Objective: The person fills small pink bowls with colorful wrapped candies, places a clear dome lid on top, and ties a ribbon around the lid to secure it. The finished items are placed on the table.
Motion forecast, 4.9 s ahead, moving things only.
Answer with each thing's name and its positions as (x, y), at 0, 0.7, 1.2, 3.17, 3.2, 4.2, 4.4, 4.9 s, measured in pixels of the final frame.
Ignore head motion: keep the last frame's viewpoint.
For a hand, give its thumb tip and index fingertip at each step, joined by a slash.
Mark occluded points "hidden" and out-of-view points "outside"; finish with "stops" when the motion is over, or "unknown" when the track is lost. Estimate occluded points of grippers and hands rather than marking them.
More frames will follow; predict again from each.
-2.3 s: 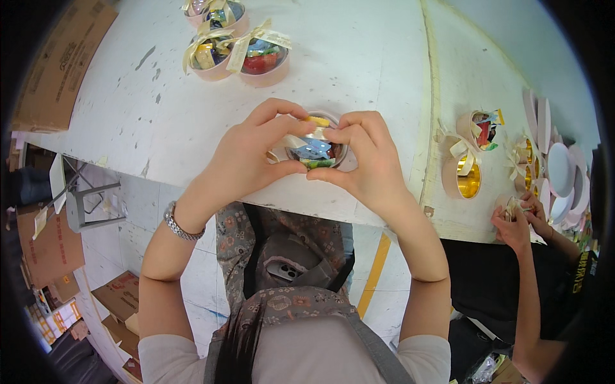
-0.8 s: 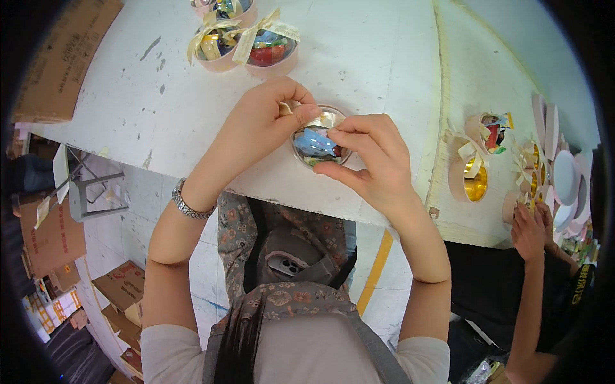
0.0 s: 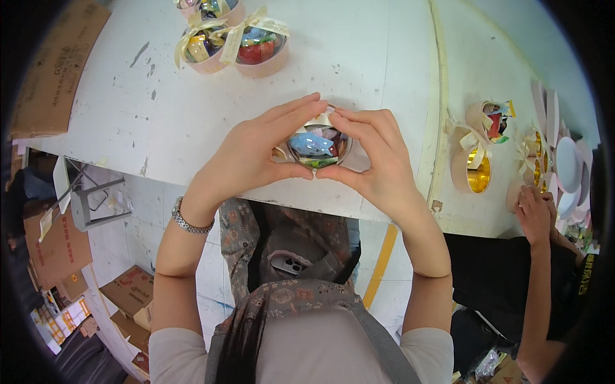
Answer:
pink bowl with blue candy and clear dome lid: (318, 143) (318, 136) (322, 137) (327, 143) (325, 142) (416, 4) (418, 3) (431, 8)
empty pink bowl with gold lining: (472, 170) (472, 170) (472, 170) (472, 170) (472, 170) (475, 177) (497, 208) (512, 204)
clear plastic dome lid: hidden hidden hidden hidden hidden hidden (571, 189) (552, 166)
left hand: (308, 173)/(327, 103) (315, 169)/(320, 98) (318, 175)/(318, 99) (317, 158)/(271, 68) (318, 161)/(277, 75) (418, 9)/outside (423, 4)/outside (461, 146)/(471, 91)
right hand: (326, 172)/(335, 123) (327, 170)/(330, 115) (330, 172)/(340, 109) (355, 132)/(358, 120) (348, 129)/(349, 118) (451, 188)/(479, 175) (475, 211)/(499, 201) (547, 154)/(555, 159)

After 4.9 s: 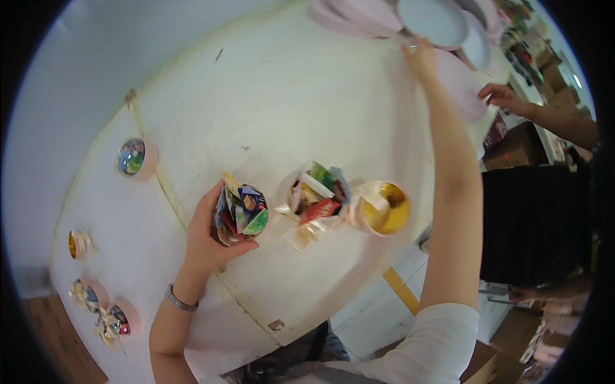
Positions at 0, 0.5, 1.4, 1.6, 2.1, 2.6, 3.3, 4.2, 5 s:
pink bowl with green, red and yellow candies: (240, 213) (230, 217) (199, 372) (204, 371) (203, 367) stops
clear plastic dome lid: (411, 46) (378, 46) outside outside outside outside outside outside outside
left hand: (254, 246)/(215, 180) (246, 243)/(208, 188) (228, 371)/(188, 344) (228, 361)/(189, 343) (215, 365)/(193, 346) (190, 365)/(187, 360) (188, 361)/(184, 358) (182, 359)/(181, 347) (198, 371)/(188, 346)
right hand: (396, 44)/(409, 34) (355, 59)/(368, 43) (207, 373)/(177, 335) (219, 379)/(183, 362) (219, 370)/(188, 358) (215, 372)/(186, 360) (212, 376)/(183, 365) (218, 374)/(187, 358) (220, 368)/(187, 354)

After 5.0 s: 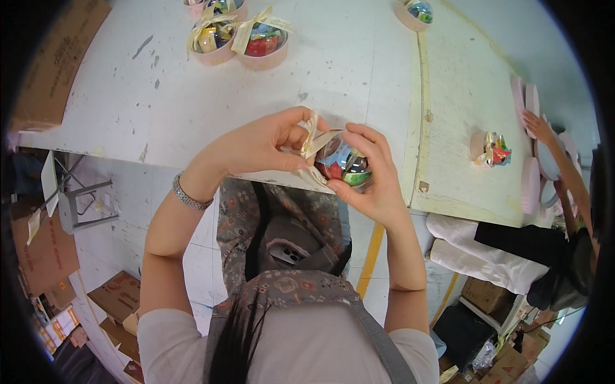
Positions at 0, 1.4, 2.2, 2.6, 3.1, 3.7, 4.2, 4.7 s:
pink bowl with green, red and yellow candies: (341, 160) (325, 129) (325, 132) (328, 132) (327, 136) (326, 133) (311, 136) (280, 71)
clear plastic dome lid: (342, 158) (326, 129) (326, 130) (328, 131) (327, 135) (326, 132) (311, 136) (278, 70)
left hand: (305, 165)/(325, 133) (321, 145)/(327, 80) (319, 148)/(331, 85) (320, 160)/(326, 102) (321, 162)/(328, 121) (327, 164)/(335, 103) (319, 164)/(324, 107) (284, 83)/(273, 34)
right hand: (331, 184)/(343, 135) (313, 162)/(326, 104) (314, 170)/(337, 111) (341, 159)/(346, 114) (338, 161)/(354, 124) (339, 159)/(343, 115) (334, 153)/(332, 120) (466, 152)/(480, 141)

